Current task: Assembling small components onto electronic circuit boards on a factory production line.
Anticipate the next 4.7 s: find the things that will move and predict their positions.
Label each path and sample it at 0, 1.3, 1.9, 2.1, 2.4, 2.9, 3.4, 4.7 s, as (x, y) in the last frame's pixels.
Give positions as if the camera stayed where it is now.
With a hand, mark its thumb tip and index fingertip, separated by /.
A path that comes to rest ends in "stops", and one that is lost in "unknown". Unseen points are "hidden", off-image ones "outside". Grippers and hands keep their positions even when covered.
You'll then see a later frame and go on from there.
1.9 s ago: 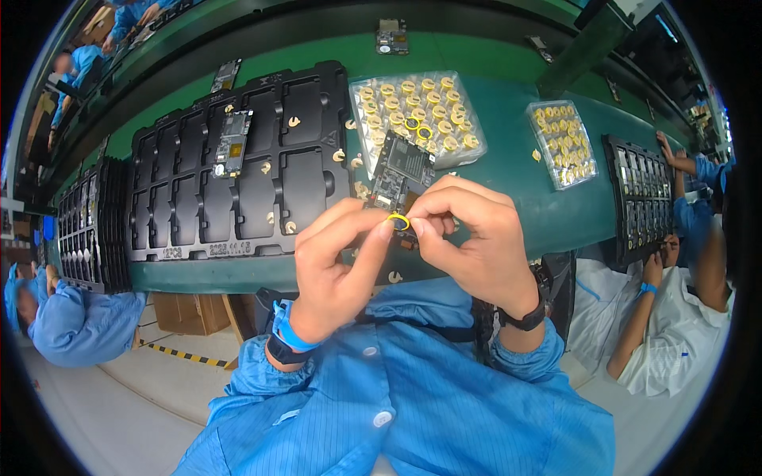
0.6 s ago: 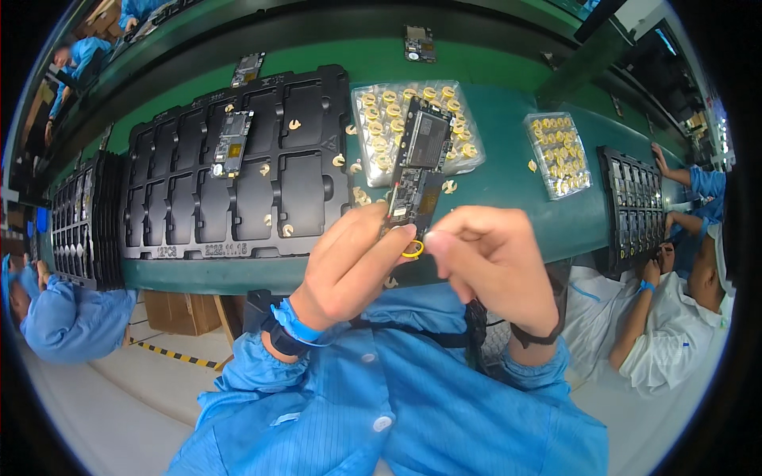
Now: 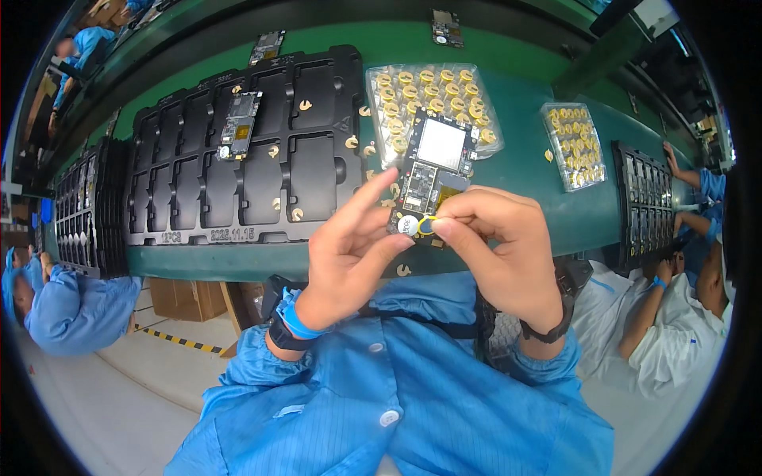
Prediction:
black circuit board: (433, 173) (442, 170) (432, 107) outside (506, 36) stops
black circuit board: (446, 29) (446, 29) (446, 29) (470, 25) (481, 24) (517, 29) (401, 144) (403, 168)
yellow-rimmed coin battery: (429, 226) (399, 232) (408, 165) outside (504, 48) stops
left hand: (404, 234)/(397, 175) (390, 248)/(395, 199) (387, 169)/(387, 142) (383, 129)/(382, 105) (349, 174)/(358, 161) (378, 187)/(386, 174) (379, 203)/(352, 152) (398, 230)/(399, 228)
right hand: (447, 220)/(445, 218) (429, 254)/(416, 232) (441, 152)/(447, 141) (471, 27)/(475, 38) (473, 35)/(489, 40) (514, 35)/(528, 26) (430, 182)/(435, 152) (423, 228)/(413, 211)

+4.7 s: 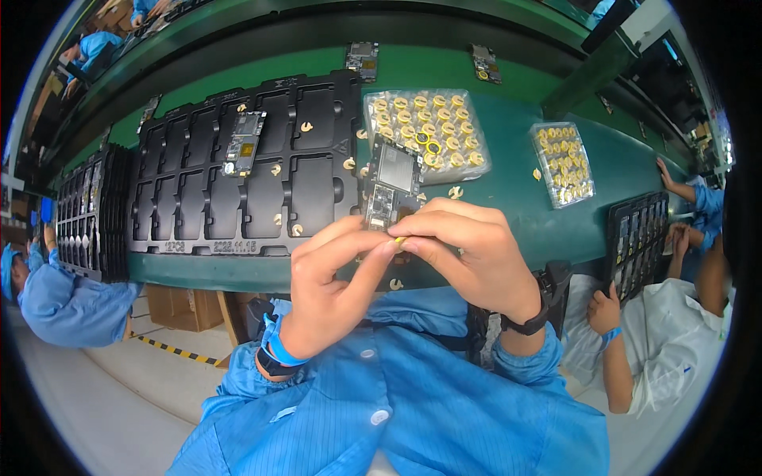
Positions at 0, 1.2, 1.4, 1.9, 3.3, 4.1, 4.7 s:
black circuit board: (393, 190) (403, 218) (406, 215) (386, 218) (390, 197) (380, 185) (381, 193)
yellow-rimmed coin battery: (400, 240) (402, 260) (403, 263) (393, 254) (389, 245) (390, 257) (418, 257)
left hand: (391, 245)/(392, 243) (398, 275)/(401, 258) (395, 279)/(398, 261) (382, 269)/(384, 255) (382, 264)/(386, 243) (374, 261)/(380, 241) (363, 265)/(371, 222)
right hand: (413, 243)/(404, 228) (416, 262)/(411, 250) (416, 264)/(413, 255) (417, 247)/(425, 240) (394, 258)/(394, 252) (434, 246)/(430, 260) (423, 256)/(421, 251)

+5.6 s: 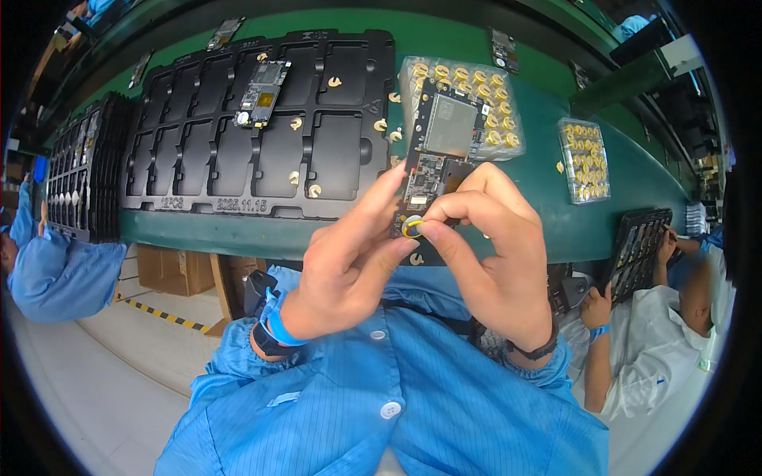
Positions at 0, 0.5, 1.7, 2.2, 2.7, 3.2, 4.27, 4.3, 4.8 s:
black circuit board: (438, 155) (442, 156) (472, 145) (535, 20) (588, 60) stops
black circuit board: (504, 50) (504, 50) (504, 50) (504, 50) (537, 53) (557, 49) (423, 181) (424, 182) (416, 190)
yellow-rimmed coin battery: (413, 226) (410, 220) (444, 203) (528, 65) (588, 69) stops
left hand: (402, 241)/(397, 160) (395, 230)/(394, 159) (374, 222)/(363, 169) (443, 120)/(416, 68) (330, 164)/(328, 143) (406, 189)/(408, 166) (377, 234)/(391, 222) (377, 235)/(391, 223) (370, 233)/(382, 226)
right hand: (433, 231)/(438, 221) (429, 237)/(435, 230) (408, 240)/(408, 213) (491, 85)/(487, 87) (517, 60)/(538, 57) (547, 63)/(567, 41) (481, 133)/(480, 120) stops

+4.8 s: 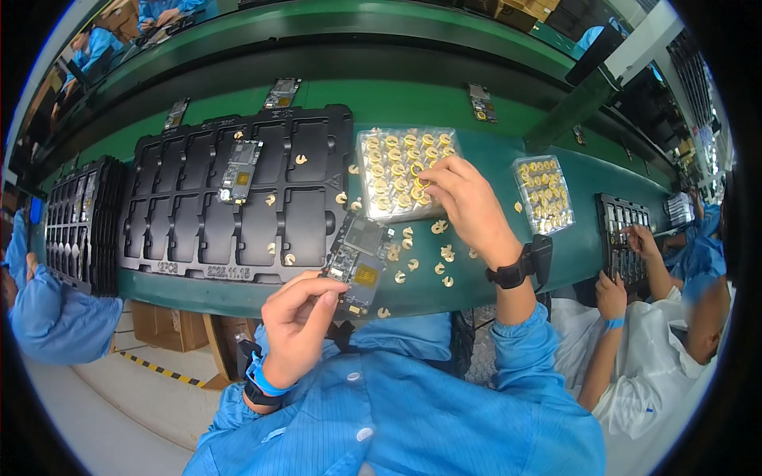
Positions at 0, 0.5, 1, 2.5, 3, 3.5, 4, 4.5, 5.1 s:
black circuit board: (357, 261) (364, 247) (366, 247) (375, 261) (364, 251) (374, 245) (370, 252) (366, 257) (367, 275)
yellow-rimmed coin battery: (424, 182) (422, 204) (418, 169) (366, 280) (361, 272) (359, 273) (355, 271) (352, 268) (350, 277)
left hand: (333, 295)/(343, 288) (347, 280)/(356, 270) (349, 276)/(358, 268) (362, 290)/(364, 288) (359, 279)/(357, 279) (350, 284)/(361, 278) (341, 273)/(364, 280) (341, 273)/(366, 275) (342, 280)/(357, 282)
right hand: (433, 188)/(426, 178) (434, 199)/(424, 200) (431, 155)/(432, 157) (381, 283)/(383, 272) (375, 278)/(381, 274) (369, 288)/(371, 278) (360, 296)/(360, 285) (368, 291)/(359, 277) (413, 293)/(417, 287)

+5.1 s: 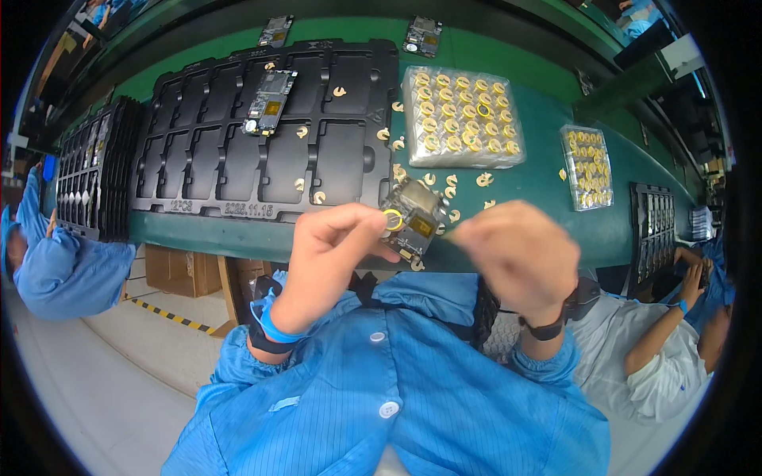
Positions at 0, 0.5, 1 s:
black circuit board: (412, 219) (410, 180) (415, 196)
yellow-rimmed coin battery: (392, 219) (416, 246) (427, 231)
left hand: (383, 222)/(398, 226) (399, 245)/(408, 224) (393, 240)/(401, 222)
right hand: (464, 244)/(472, 237) (452, 255)/(455, 225) (440, 244)/(444, 222)

